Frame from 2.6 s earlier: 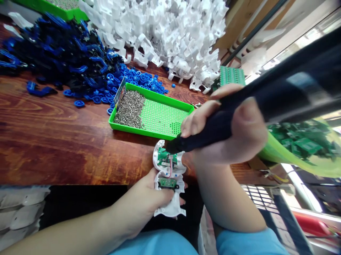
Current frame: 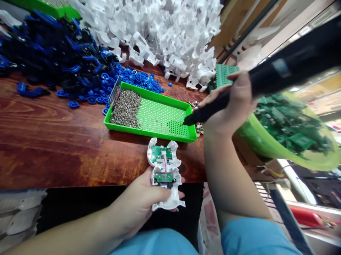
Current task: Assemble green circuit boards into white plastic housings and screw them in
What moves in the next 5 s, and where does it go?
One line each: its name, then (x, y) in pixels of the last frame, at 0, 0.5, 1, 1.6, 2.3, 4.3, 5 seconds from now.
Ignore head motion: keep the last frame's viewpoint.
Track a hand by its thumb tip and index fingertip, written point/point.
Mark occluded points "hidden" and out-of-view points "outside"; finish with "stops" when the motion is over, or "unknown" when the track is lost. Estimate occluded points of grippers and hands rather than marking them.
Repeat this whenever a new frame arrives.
black electric screwdriver: (258, 80) (242, 62) (243, 62) (243, 63) (278, 171) (304, 113) (304, 113)
white housing with two wired boards: (166, 174) (166, 173) (165, 173) (166, 173) (166, 174) (171, 223) (183, 239)
left hand: (176, 193)/(177, 172) (177, 190)/(177, 172) (177, 190)/(177, 172) (176, 190)/(176, 171) (175, 197)/(177, 174) (182, 253)/(176, 202) (192, 254)/(182, 202)
right hand: (247, 75)/(238, 79) (214, 70)/(213, 78) (215, 72)/(214, 79) (221, 69)/(212, 79) unknown

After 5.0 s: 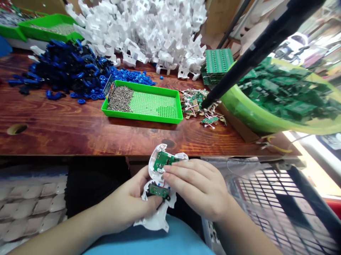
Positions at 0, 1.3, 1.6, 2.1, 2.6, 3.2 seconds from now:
white housing with two wired boards: (160, 184) (159, 179) (158, 180) (160, 178) (175, 189) (208, 174)
left hand: (166, 194)/(167, 167) (160, 189)/(162, 163) (157, 195)/(163, 174) (160, 187)/(164, 165) (179, 205)/(181, 175) (201, 200)/(210, 171)
right hand: (175, 184)/(165, 177) (172, 174)/(165, 171) (172, 177)/(164, 173) (172, 175)/(166, 172) (200, 171)/(202, 167) (211, 200)/(218, 166)

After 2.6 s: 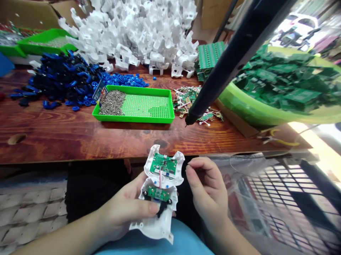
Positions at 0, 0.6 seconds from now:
white housing with two wired boards: (160, 190) (201, 173)
left hand: (160, 207)/(169, 175) (195, 200)/(204, 170)
right hand: (189, 171)/(190, 166) (203, 200)/(213, 165)

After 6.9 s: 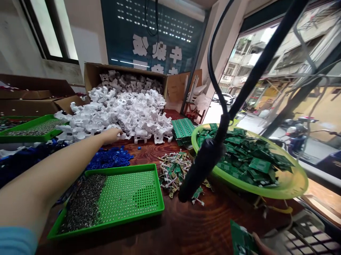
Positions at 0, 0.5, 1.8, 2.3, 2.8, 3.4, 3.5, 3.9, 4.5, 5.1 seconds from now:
white plastic housing: hidden (90, 165) outside outside outside outside outside outside outside hidden
green circuit board: hidden (181, 240) (127, 247) outside outside outside outside outside outside hidden
left hand: (123, 139)/(123, 136) (121, 181)/(118, 183) outside outside outside outside outside outside outside unknown

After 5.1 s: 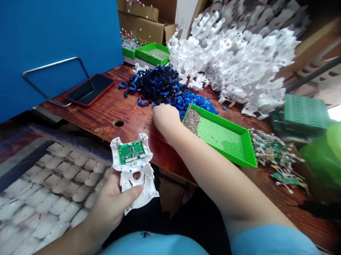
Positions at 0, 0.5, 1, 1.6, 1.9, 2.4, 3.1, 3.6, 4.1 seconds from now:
white plastic housing: (135, 170) (144, 173) (137, 169) (143, 172) (166, 175) (184, 180) (191, 191) (186, 188) (194, 187)
green circuit board: (132, 152) (141, 153) (133, 152) (140, 153) (162, 159) (182, 163) (190, 170) (185, 168) (196, 168)
blue round plastic button: (157, 113) (157, 113) (151, 118) (172, 157) (180, 191) (185, 189) (188, 199) (187, 196) (186, 190)
left hand: (144, 179)/(133, 157) (155, 181)/(138, 158) (147, 176)/(132, 155) (153, 180)/(139, 158) (177, 195)/(164, 169) (193, 199)/(183, 166) (198, 205)/(192, 175) (193, 206)/(188, 170) (205, 196)/(192, 173)
right hand: (158, 113)/(155, 114) (159, 116)/(155, 115) (157, 117)/(153, 116) (175, 154)/(173, 154) (190, 194)/(187, 192) (197, 197)/(192, 191) (202, 207)/(197, 203) (200, 199)/(193, 194) (319, 227)/(329, 221)

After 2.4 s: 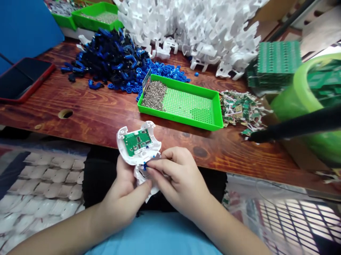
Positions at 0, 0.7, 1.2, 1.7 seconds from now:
white plastic housing: (142, 157) (148, 166) (142, 164) (154, 162)
green circuit board: (138, 141) (146, 146) (140, 145) (156, 143)
blue round plastic button: (145, 166) (149, 174) (148, 172) (152, 166)
left hand: (151, 173)/(140, 144) (155, 177)/(149, 150) (151, 179)/(143, 147) (161, 167)/(157, 149)
right hand: (152, 171)/(148, 166) (155, 178)/(154, 176) (154, 172)/(149, 168) (270, 168)/(280, 161)

